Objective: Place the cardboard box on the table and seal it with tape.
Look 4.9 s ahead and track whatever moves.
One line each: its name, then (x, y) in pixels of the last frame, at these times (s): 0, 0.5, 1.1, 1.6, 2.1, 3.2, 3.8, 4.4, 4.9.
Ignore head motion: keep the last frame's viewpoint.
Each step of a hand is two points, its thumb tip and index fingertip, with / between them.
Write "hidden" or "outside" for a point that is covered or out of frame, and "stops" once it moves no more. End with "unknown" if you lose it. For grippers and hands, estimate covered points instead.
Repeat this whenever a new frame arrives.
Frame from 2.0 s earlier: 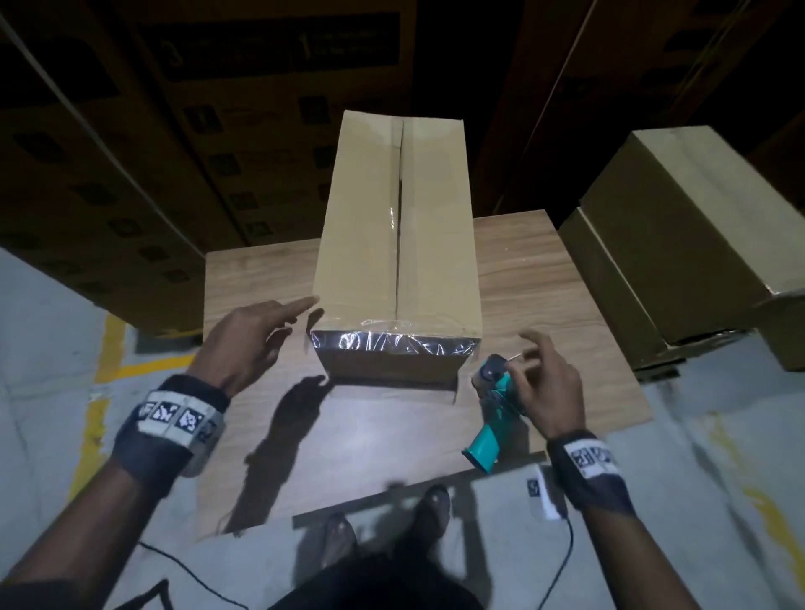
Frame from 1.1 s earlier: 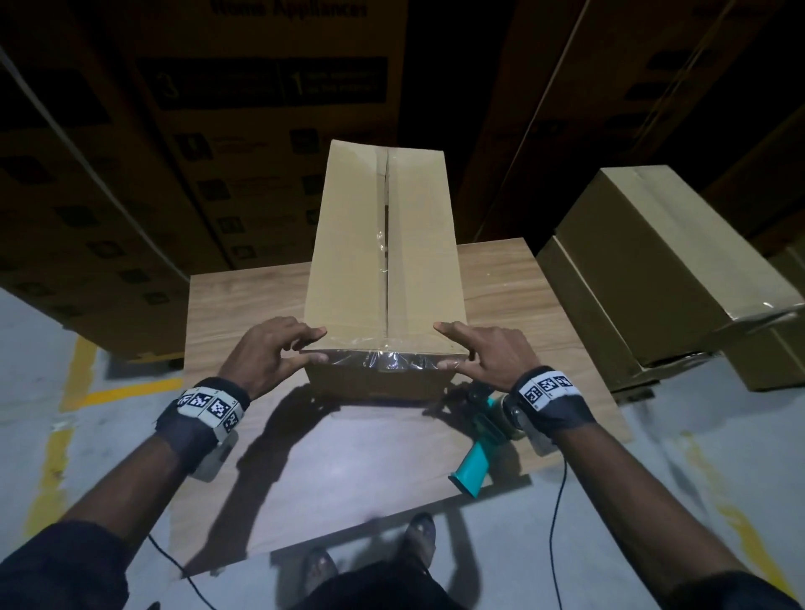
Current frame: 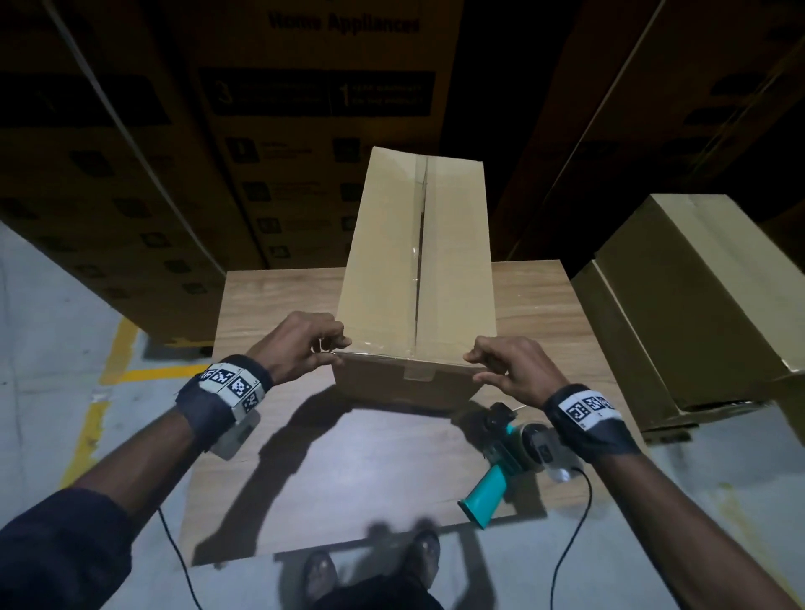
long brown cardboard box: (418, 277) (328, 304) (333, 309) (483, 330) (482, 340) stops
teal tape dispenser with tape roll: (509, 459) (509, 459) (522, 448) (660, 401) (473, 394) (368, 344) (368, 361) (363, 389) (455, 512)
left hand: (339, 363)/(334, 352) (472, 411)/(488, 385) (286, 386)/(232, 336) (469, 444)/(454, 398) (390, 341)/(421, 373) (330, 298)/(332, 298) (326, 353)/(308, 333) (343, 382)/(374, 349) (360, 385)/(393, 358)
right hand: (473, 383)/(475, 366) (521, 310)/(523, 286) (480, 464)/(527, 470) (620, 417)/(641, 395) (493, 444)/(495, 416) (434, 447)/(430, 406) (423, 468)/(423, 413) (418, 461)/(420, 414) (476, 554)/(480, 505)

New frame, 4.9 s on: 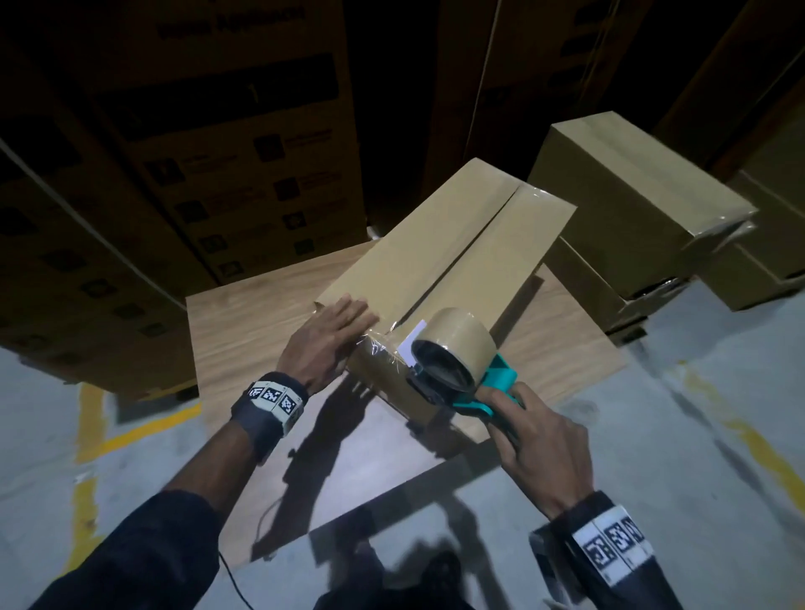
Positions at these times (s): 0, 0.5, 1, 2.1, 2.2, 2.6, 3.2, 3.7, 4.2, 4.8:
long brown cardboard box: (447, 283) (447, 283) (447, 283) (447, 283) (447, 283) (447, 283) (447, 283) (447, 283) (411, 239) (684, 85)
teal tape dispenser with tape roll: (455, 367) (546, 435) (477, 412) (476, 396) stops
left hand: (350, 346)/(372, 311) (397, 374)/(427, 350) (403, 368)/(425, 347) (316, 336)/(344, 310) (322, 333)/(343, 311) (346, 331)/(336, 315) (397, 320)/(396, 319) (345, 319)/(351, 293) (361, 246)/(350, 245) (677, 151)/(612, 121)
right hand: (488, 437)/(480, 397) (587, 506)/(571, 472) (500, 475)/(494, 441) (486, 354)/(457, 306) (481, 355)/(459, 314) (452, 344)/(467, 310) (404, 321)/(408, 314) (459, 337)/(469, 311) (438, 266)/(455, 269) (784, 145)/(778, 129)

